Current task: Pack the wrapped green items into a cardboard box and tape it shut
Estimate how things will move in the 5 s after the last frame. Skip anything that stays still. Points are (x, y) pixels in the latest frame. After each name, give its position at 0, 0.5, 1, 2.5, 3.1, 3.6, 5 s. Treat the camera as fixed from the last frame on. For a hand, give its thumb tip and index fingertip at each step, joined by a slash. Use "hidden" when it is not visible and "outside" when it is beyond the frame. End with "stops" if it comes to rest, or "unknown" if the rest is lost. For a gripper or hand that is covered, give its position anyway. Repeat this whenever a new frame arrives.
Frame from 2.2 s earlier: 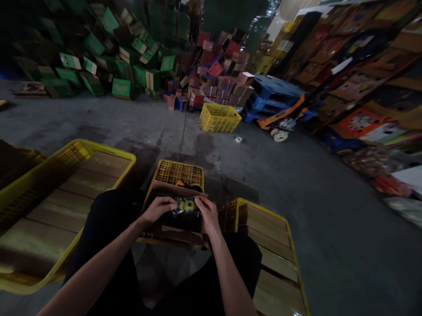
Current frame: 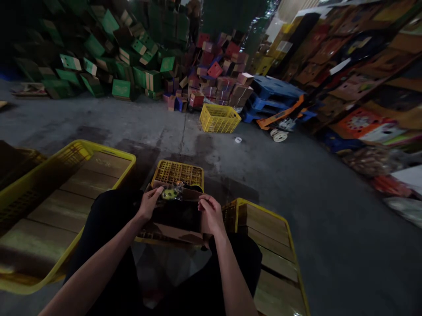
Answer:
green item in clear plastic wrapper: (171, 193) (183, 198) (183, 199) (184, 206) (183, 208) (180, 202) (185, 208)
left hand: (164, 189)/(167, 190) (174, 198)/(176, 195) (176, 203)/(178, 199) (174, 199)/(177, 196) (175, 201)/(179, 197) (170, 193)/(175, 198) (178, 207)/(180, 203)
right hand: (199, 199)/(198, 198) (191, 203)/(190, 202) (193, 201)/(192, 196) (195, 199)/(193, 201) (193, 202)/(190, 200) (190, 203)/(187, 200) (192, 202)/(188, 204)

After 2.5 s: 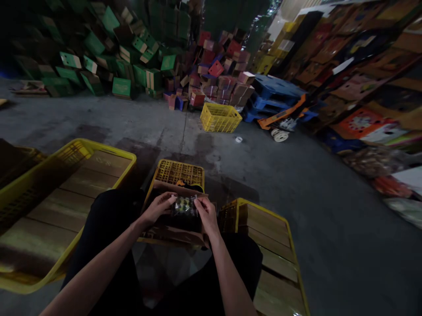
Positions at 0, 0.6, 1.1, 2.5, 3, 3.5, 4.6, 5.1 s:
left hand: (175, 199)/(177, 196) (176, 201)/(180, 197) (171, 193)/(176, 198) (179, 207)/(181, 203) (175, 200)/(176, 195) (178, 211)/(181, 196) (161, 212)/(164, 203) (165, 214)/(170, 199)
right hand: (196, 199)/(194, 201) (194, 202)/(191, 200) (191, 203)/(188, 200) (193, 202)/(188, 204) (191, 200)/(189, 204) (191, 201)/(188, 206) (194, 223)/(187, 210) (189, 218)/(191, 213)

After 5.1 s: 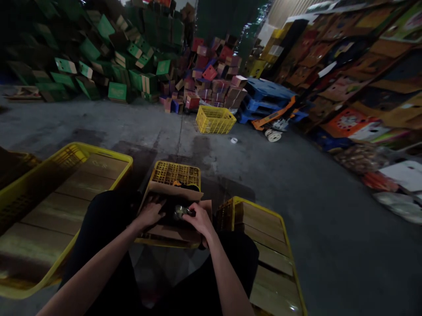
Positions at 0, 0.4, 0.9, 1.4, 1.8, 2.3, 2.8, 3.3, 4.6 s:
green item in clear plastic wrapper: (181, 212) (178, 203) (176, 200) (179, 199) (180, 199) (175, 198) (178, 199) stops
left hand: (163, 213)/(167, 199) (173, 201)/(178, 194) (169, 192)/(170, 195) (169, 193)/(170, 194) (170, 193)/(171, 195) (167, 193)/(169, 194) (168, 194)/(171, 195) (169, 195)/(171, 196) (171, 200)/(171, 194)
right hand: (185, 216)/(188, 211) (183, 207)/(185, 201) (185, 200)/(186, 200) (191, 196)/(193, 198) (193, 196)/(194, 195) (185, 201)/(186, 200) (188, 200)/(188, 201) (190, 199)/(190, 198) (192, 199)/(192, 197)

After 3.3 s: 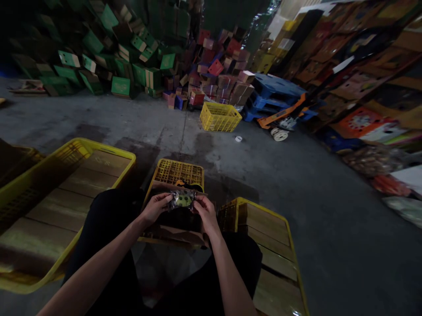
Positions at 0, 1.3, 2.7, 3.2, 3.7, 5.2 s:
left hand: (172, 196)/(174, 196) (174, 201)/(174, 195) (172, 193)/(177, 195) (177, 202)/(180, 202) (177, 203)/(181, 201) (178, 205)/(177, 195)

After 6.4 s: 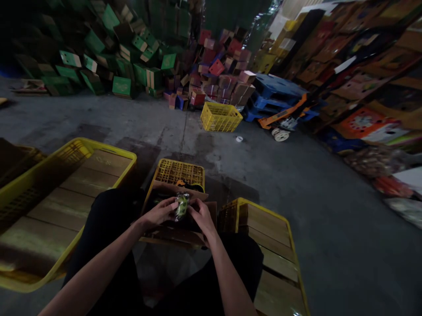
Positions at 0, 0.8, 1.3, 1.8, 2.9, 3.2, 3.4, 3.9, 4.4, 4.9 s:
left hand: (178, 203)/(183, 201) (178, 204)/(176, 191) (179, 206)/(179, 197) (179, 207)/(181, 198) (178, 205)/(179, 196) (179, 206)/(179, 195) (179, 203)/(178, 192) (179, 206)/(180, 193) (177, 201)/(176, 194) (177, 201)/(174, 198)
right hand: (187, 205)/(188, 204) (184, 211)/(183, 199) (185, 211)/(184, 199) (185, 208)/(185, 196) (184, 208)/(186, 202) (183, 209)/(183, 201) stops

